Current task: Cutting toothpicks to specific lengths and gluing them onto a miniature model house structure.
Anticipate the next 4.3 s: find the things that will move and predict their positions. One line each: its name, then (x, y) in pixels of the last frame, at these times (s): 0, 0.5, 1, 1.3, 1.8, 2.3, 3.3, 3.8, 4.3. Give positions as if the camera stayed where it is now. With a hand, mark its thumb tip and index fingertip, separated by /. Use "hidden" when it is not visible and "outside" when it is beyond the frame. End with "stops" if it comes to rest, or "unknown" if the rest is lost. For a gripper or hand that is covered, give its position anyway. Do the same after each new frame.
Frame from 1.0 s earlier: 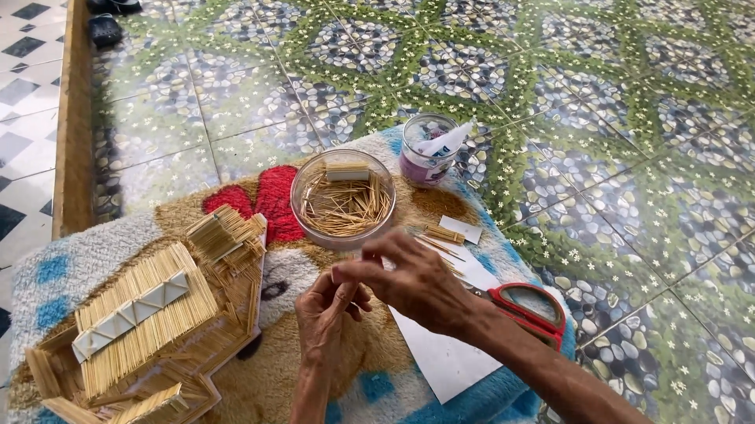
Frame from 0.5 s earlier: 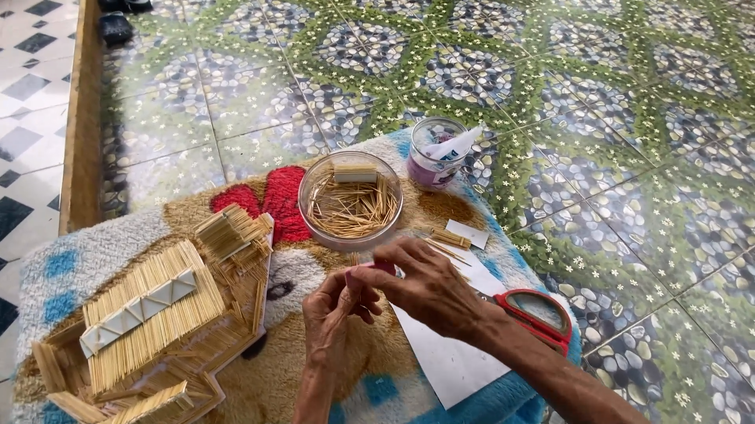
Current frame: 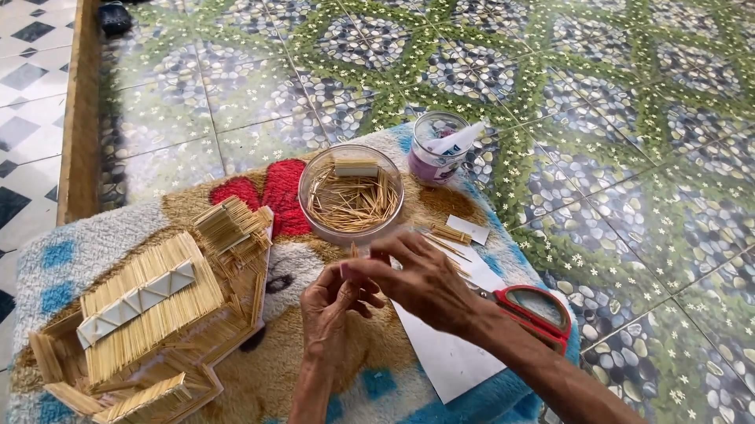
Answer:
small pink block: (344, 270) (349, 262) (370, 244) (375, 233) (377, 227) (364, 255) hidden hidden (359, 249)
small toothpick bundle: (354, 253) (355, 252) (361, 266) (357, 262) (350, 259) (361, 272) (348, 267) (345, 267) (340, 267)
left hand: (359, 284)/(360, 268) (358, 284)/(361, 271) (365, 283)/(366, 273) (361, 278)/(366, 269) (353, 274)/(361, 267) (364, 278)/(370, 276) (334, 263)/(334, 269) (333, 263)/(336, 266) (336, 264)/(340, 261)
right hand: (369, 276)/(348, 269) (367, 272)/(349, 264) (375, 250)/(362, 236) (386, 250)/(370, 223) (390, 234)/(369, 225) (366, 267)/(371, 262) (356, 263)/(357, 262) stops

